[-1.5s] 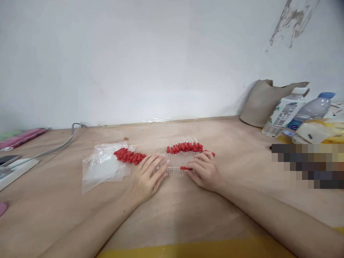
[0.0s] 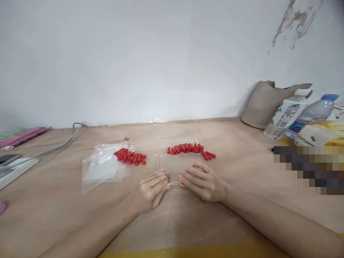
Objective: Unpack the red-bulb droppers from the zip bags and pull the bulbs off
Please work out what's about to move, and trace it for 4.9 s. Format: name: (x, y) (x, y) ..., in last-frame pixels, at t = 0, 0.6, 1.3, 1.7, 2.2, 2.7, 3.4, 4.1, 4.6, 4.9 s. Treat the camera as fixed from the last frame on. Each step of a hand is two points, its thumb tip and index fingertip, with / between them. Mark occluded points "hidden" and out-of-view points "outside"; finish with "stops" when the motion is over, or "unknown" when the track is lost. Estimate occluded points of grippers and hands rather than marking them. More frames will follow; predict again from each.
red rubber dropper bulb: (182, 184) (218, 143) (209, 151) (210, 152) (210, 152) hidden hidden hidden hidden hidden
clear dropper tube: (173, 184) (149, 156) (153, 164) (153, 166) (153, 166) (153, 166) hidden hidden hidden hidden
red rubber dropper bulb: hidden hidden hidden hidden hidden (203, 147) (176, 175) (176, 184) (178, 186) (179, 187)
clear dropper tube: hidden hidden hidden hidden hidden (198, 142) (169, 175) (172, 183) (172, 185) (173, 187)
left hand: (167, 187)/(172, 185) (143, 162)/(147, 156) (150, 165)/(152, 164) (151, 166)/(152, 164) (151, 168)/(153, 167) (150, 165)/(152, 163) (169, 177)/(172, 172) (171, 185)/(174, 182) (169, 188)/(173, 186) (168, 189)/(172, 187)
right hand: (186, 183)/(181, 181) (217, 144)/(218, 144) (211, 149)/(211, 151) (210, 148)/(210, 149) (209, 145)/(209, 147) (202, 143)/(204, 147) (183, 176)/(181, 174) (179, 186)/(175, 181) (184, 186)/(177, 184) (186, 188)/(180, 185)

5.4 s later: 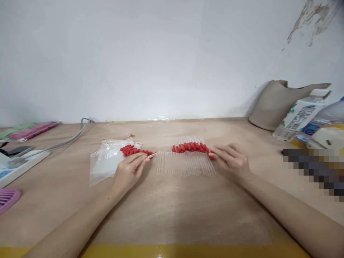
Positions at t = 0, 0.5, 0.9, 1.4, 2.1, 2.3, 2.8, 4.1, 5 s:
red rubber dropper bulb: (212, 152) (224, 141) (219, 143) (220, 146) (218, 143) (218, 143) stops
clear dropper tube: (153, 155) (155, 159) (155, 162) hidden hidden hidden hidden hidden hidden
red rubber dropper bulb: hidden hidden hidden hidden (203, 146) (203, 146) (187, 169) (192, 175) (216, 146)
clear dropper tube: hidden hidden hidden hidden (201, 140) (199, 140) (175, 168) (175, 175) (156, 161)
left hand: (148, 163)/(151, 160) (149, 162)/(157, 157) (153, 162)/(157, 159) (160, 164)/(160, 161) (155, 160)/(159, 156) (156, 161)/(159, 157) (166, 170)/(175, 161) (167, 177)/(171, 174) (155, 162)/(158, 160)
right hand: (213, 156)/(209, 151) (224, 144)/(223, 142) (221, 145)/(221, 143) (217, 149)/(217, 147) (202, 145)/(203, 146) (204, 143)/(204, 146) (195, 171)/(190, 169) (198, 176)/(190, 176) (218, 149)/(217, 147)

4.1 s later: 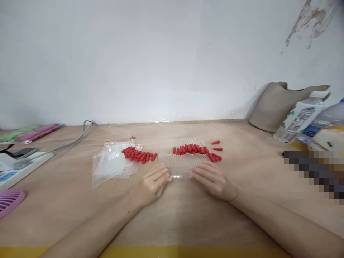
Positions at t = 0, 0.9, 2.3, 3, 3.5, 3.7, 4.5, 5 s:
red rubber dropper bulb: (216, 143) (216, 143) (217, 149) (218, 152) (218, 151) (218, 151) hidden hidden
red rubber dropper bulb: (192, 176) (217, 148) (216, 151) (216, 154) (216, 154) (216, 154) hidden hidden
clear dropper tube: (176, 176) (158, 163) hidden hidden hidden hidden hidden hidden
red rubber dropper bulb: hidden hidden hidden hidden hidden hidden (209, 138) (184, 178)
clear dropper tube: hidden hidden hidden hidden hidden hidden (202, 130) (176, 178)
left hand: (168, 179)/(172, 176) (156, 163)/(159, 162) (160, 165)/(162, 160) (160, 165)/(162, 160) (160, 165)/(163, 161) (160, 165)/(163, 160) (159, 164)/(163, 154) (175, 181)/(179, 173)
right hand: (198, 178)/(190, 177) (219, 150)/(218, 149) (213, 147)/(221, 151) (215, 147)/(218, 153) (213, 144)/(216, 150) (215, 143)/(215, 149) (209, 141)/(209, 143) (191, 180)/(186, 177)

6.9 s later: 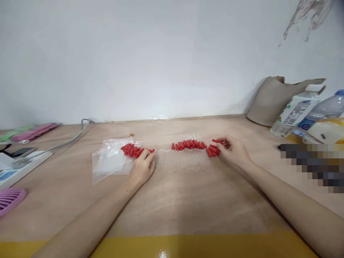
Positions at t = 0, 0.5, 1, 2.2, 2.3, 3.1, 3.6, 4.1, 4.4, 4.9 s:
red rubber dropper bulb: hidden hidden hidden (184, 167) (184, 166) (184, 172) (187, 173) (209, 147) (224, 135) (216, 142)
clear dropper tube: hidden hidden hidden (175, 167) (175, 167) (178, 172) (178, 173) (158, 149) (155, 155) (156, 159)
left hand: (154, 158)/(158, 155) (163, 163)/(160, 158) (159, 158)/(160, 154) (171, 169)/(175, 163) (173, 170)/(176, 165) (173, 174)/(177, 174) (171, 176)/(175, 175) (151, 155)/(155, 150) (153, 157)/(158, 154) (160, 174)/(163, 158)
right hand: (219, 144)/(216, 141) (217, 146)/(216, 142) (211, 144)/(210, 145) (195, 166)/(187, 166) (193, 167)/(187, 164) (186, 171)/(183, 170) (190, 172)/(186, 172) (212, 148)/(210, 144) (223, 138)/(224, 137) (218, 142)/(220, 141)

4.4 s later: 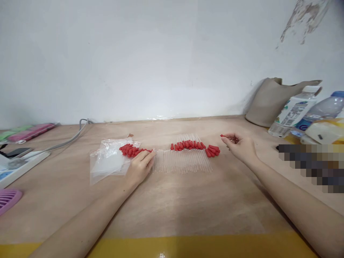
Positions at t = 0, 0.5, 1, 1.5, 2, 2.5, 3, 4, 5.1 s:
red rubber dropper bulb: (223, 135) (215, 142) (215, 145) (214, 147) hidden hidden hidden hidden hidden
red rubber dropper bulb: hidden hidden hidden hidden (198, 144) (194, 143) (185, 165) (183, 174) (222, 137)
clear dropper tube: hidden hidden hidden hidden (194, 138) (187, 138) (173, 163) (176, 174) (156, 152)
left hand: (152, 157)/(157, 154) (159, 174)/(162, 159) (161, 172)/(160, 159) (156, 162)/(159, 155) (159, 162)/(162, 155) (160, 163)/(162, 155) (170, 169)/(175, 160) (173, 176)/(176, 174) (155, 157)/(159, 154)
right hand: (222, 138)/(223, 137) (217, 142)/(219, 141) (215, 142)/(214, 144) (216, 139)/(215, 140) (195, 145)/(195, 144) (192, 140)/(191, 143) (193, 167)/(187, 165) (185, 175)/(180, 172) (222, 138)/(222, 137)

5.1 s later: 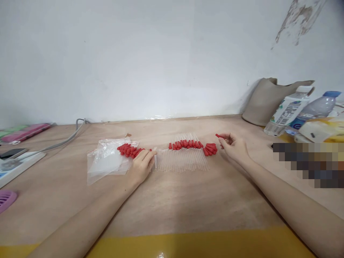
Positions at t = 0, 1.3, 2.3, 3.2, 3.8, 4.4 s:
red rubber dropper bulb: (219, 136) (211, 144) hidden hidden hidden hidden
red rubber dropper bulb: hidden hidden hidden (185, 170) (182, 175) (183, 180)
clear dropper tube: hidden hidden hidden (178, 170) (177, 174) (177, 178)
left hand: (153, 157)/(157, 154) (162, 163)/(163, 155) (161, 163)/(164, 156) (173, 173)/(180, 165) (175, 175)/(178, 173) (173, 179)/(176, 178)
right hand: (219, 138)/(219, 136) (214, 140)/(212, 139) unknown

